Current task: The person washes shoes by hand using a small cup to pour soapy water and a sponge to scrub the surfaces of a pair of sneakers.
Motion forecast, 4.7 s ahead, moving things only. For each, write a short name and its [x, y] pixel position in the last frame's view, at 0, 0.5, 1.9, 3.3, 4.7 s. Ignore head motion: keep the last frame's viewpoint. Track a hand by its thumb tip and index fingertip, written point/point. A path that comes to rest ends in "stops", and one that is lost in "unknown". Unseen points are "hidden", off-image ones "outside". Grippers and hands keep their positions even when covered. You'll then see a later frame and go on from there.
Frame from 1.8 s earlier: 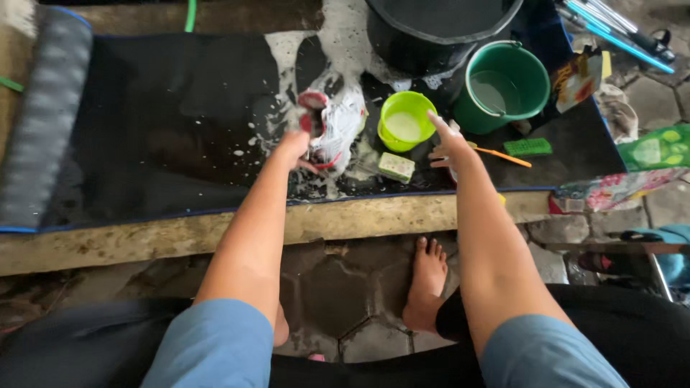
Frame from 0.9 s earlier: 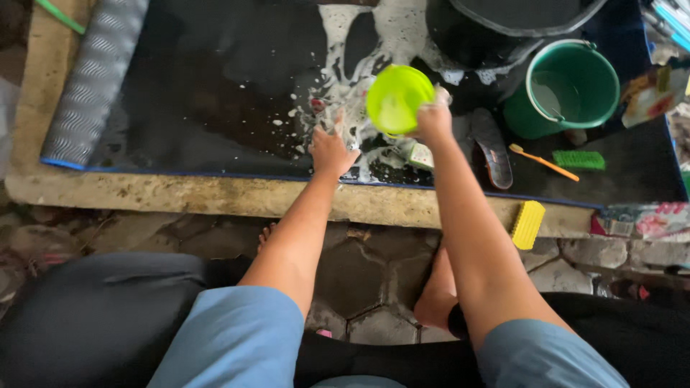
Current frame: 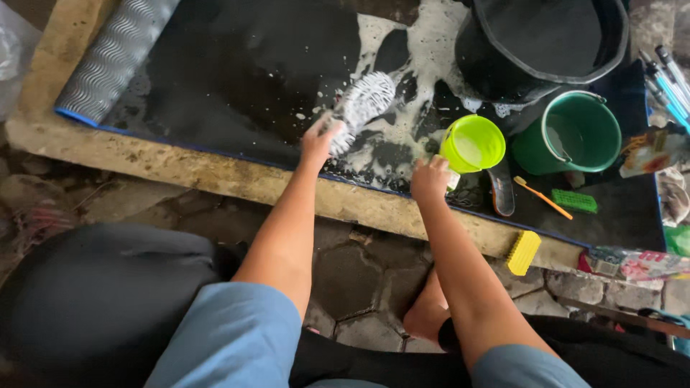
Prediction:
white and red sneaker: [358, 110] [376, 125] [382, 123] [376, 129] [382, 122]
green and white scrub brush: [444, 177] [473, 123] [390, 157] [389, 108] [400, 164]
left hand: [351, 125]/[335, 113] [365, 172]/[355, 131] [374, 170]/[365, 119] [367, 176]/[359, 136] [373, 169]/[359, 124]
right hand: [417, 170]/[420, 167] [458, 116]/[485, 122] [372, 164]/[384, 140] [370, 116]/[385, 82] [385, 165]/[391, 145]

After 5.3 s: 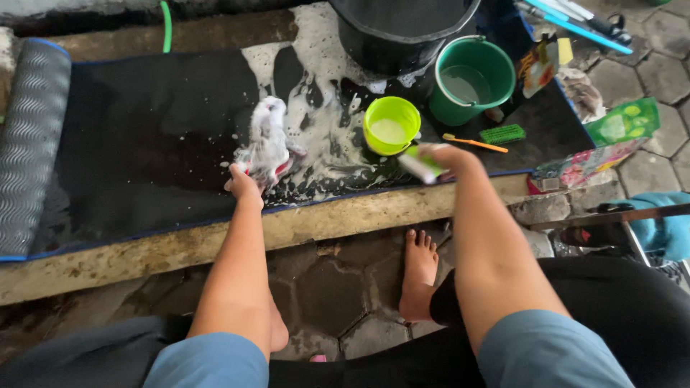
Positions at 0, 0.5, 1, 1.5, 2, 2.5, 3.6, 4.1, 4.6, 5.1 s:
white and red sneaker: [267, 142] [239, 136] stops
green and white scrub brush: [420, 165] [426, 121] [437, 124] [428, 145] [373, 99] [394, 104] [337, 131] [321, 134] [301, 164] [312, 135]
gray and orange insole: [431, 153] [431, 153] [431, 153] [397, 135] [357, 115] [343, 136] [326, 147] [310, 158] [313, 142] [309, 160]
left hand: [233, 158]/[243, 174] [235, 161]/[248, 165] [387, 143]/[360, 130] [370, 143]/[365, 143] [357, 106]/[362, 112] [351, 133]/[309, 143] [327, 158]/[320, 156] [310, 174]/[300, 171] [301, 181]/[300, 184] [300, 179]/[300, 185]
right hand: [419, 153]/[422, 158] [405, 128]/[424, 131] [423, 127]/[417, 114] [418, 158]/[453, 139] [355, 119]/[377, 116] [375, 99]/[400, 101] [331, 135]/[330, 133] [302, 165]/[309, 146] [291, 183]/[293, 165] [304, 125]/[310, 116]

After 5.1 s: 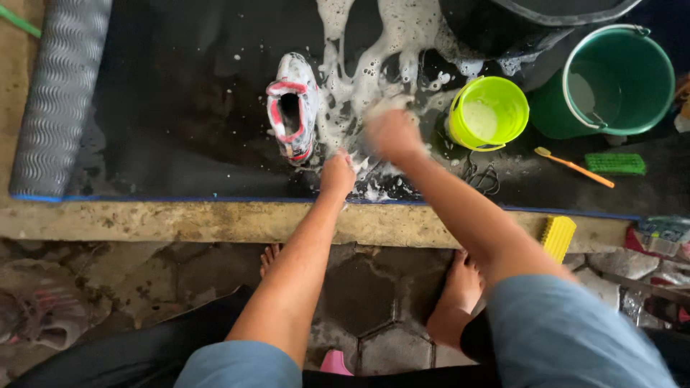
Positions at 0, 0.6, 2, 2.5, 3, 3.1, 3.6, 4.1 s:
green and white scrub brush: [382, 117] [380, 121] [453, 69] [495, 113] [403, 119] [402, 115] [406, 118] [385, 128]
gray and orange insole: [369, 142] [371, 142] [398, 126] [386, 132] [385, 137] [382, 133] [382, 142] [380, 144]
left hand: [353, 161]/[351, 166] [354, 166]/[351, 167] [369, 151]/[375, 142] [394, 161]/[392, 143] [396, 167]/[394, 151] [390, 169]/[392, 145] [379, 160]/[379, 144] [372, 161]/[374, 169]
right hand: [375, 104]/[385, 95] [366, 138]/[365, 125] [440, 88]/[466, 68] [485, 119]/[499, 112] [385, 129]/[383, 113] [387, 128]/[407, 122] [383, 160]/[387, 127] [381, 154]/[376, 143]

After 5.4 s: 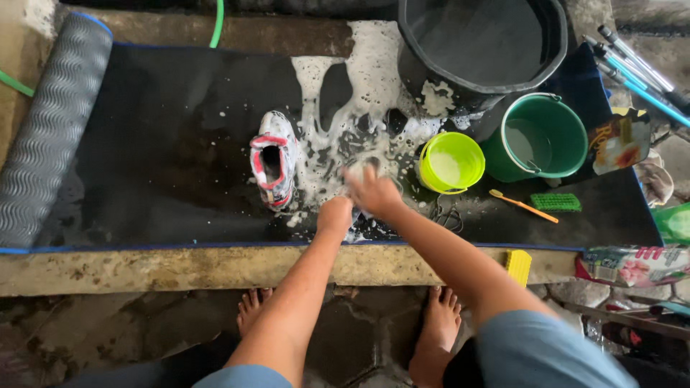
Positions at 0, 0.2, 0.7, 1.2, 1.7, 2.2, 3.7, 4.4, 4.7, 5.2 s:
green and white scrub brush: [357, 176] [374, 161] [373, 172] [421, 128] [439, 150] [417, 120] [356, 145] [356, 154] [343, 190] [375, 132]
gray and orange insole: [357, 192] [356, 182] [358, 183] [374, 168] [336, 168] [352, 182] [353, 189] [351, 185] [356, 176] [355, 184]
left hand: [350, 208]/[348, 217] [349, 208]/[347, 216] [349, 211]/[348, 216] [383, 192]/[392, 189] [338, 178]/[326, 178] [342, 211]/[342, 191] [349, 210]/[339, 181] [349, 208]/[338, 184] [349, 210]/[336, 187] [353, 210]/[342, 184]
right hand: [359, 186]/[353, 162] [370, 188]/[369, 170] [364, 185]/[368, 176] [421, 143]/[429, 127] [437, 158]/[440, 158] [412, 135]/[426, 119] [342, 159]/[331, 140] [343, 171]/[358, 158] [344, 210]/[329, 195] [356, 147]/[348, 121]

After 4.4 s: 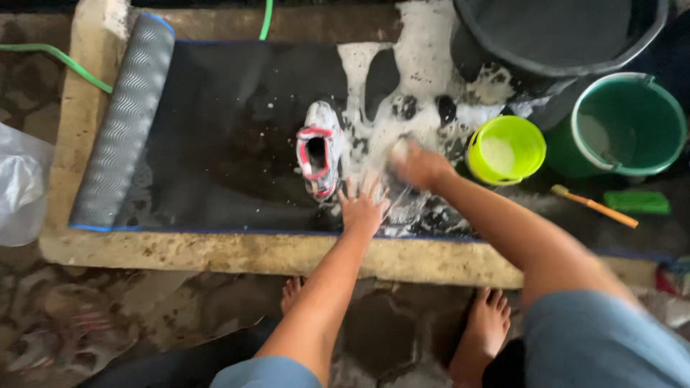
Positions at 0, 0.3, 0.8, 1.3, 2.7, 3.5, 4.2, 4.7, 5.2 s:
green and white scrub brush: [401, 152] [386, 188] [422, 129] [418, 144] [416, 148] [418, 146] [416, 158] [399, 176] [404, 178]
left hand: [391, 206]/[381, 181] [391, 209]/[379, 185] [396, 209]/[385, 182] [389, 208]/[380, 181] [398, 232]/[383, 236] [393, 238]/[380, 229] [395, 239]/[382, 238] [394, 233]/[380, 241] [392, 235]/[379, 242]
right hand: [387, 168]/[403, 156] [386, 209]/[372, 193] [402, 144]/[395, 117] [412, 143]/[428, 115] [410, 164]/[407, 150] [399, 167]/[402, 153] [394, 167]/[401, 146] [390, 195]/[390, 174] [391, 213]/[392, 186]

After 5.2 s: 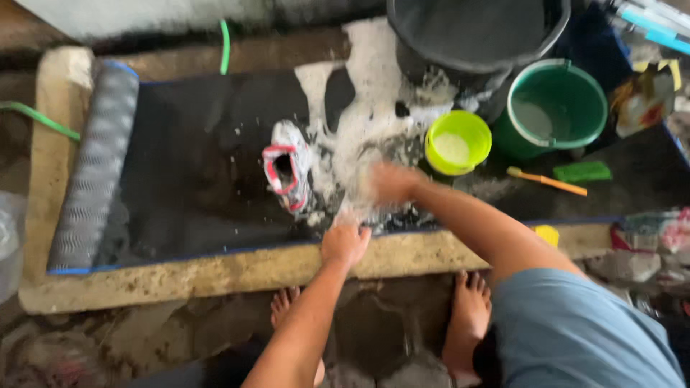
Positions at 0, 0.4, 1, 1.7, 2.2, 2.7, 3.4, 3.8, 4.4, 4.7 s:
green and white scrub brush: [370, 180] [411, 104] [451, 141] [394, 143] [366, 176] [395, 140] [415, 211] [412, 133] [452, 142] [450, 145]
gray and orange insole: [359, 197] [365, 182] [352, 173] [360, 178] [354, 185] [349, 160] [332, 127] stops
black shoelace: [453, 204] [453, 204] [453, 204] [453, 204] [453, 204] [453, 204] [438, 222] [385, 201] [398, 196] [377, 195]
left hand: [365, 234]/[355, 244] [368, 220]/[347, 202] [348, 197]/[333, 185] [360, 203]/[360, 190] [345, 210]/[342, 198] [354, 180]/[351, 162] [432, 234]/[427, 207] [359, 197]/[361, 185] [381, 202]/[384, 194] [341, 194]/[330, 182]
right hand: [362, 215]/[360, 190] [420, 128]/[389, 101] [441, 154]/[451, 145] [387, 168]/[387, 144] [353, 187]/[353, 162] [391, 149]/[384, 134] [393, 203]/[401, 219] [398, 134]/[407, 133] [442, 150]/[451, 126] [447, 151]/[454, 146]

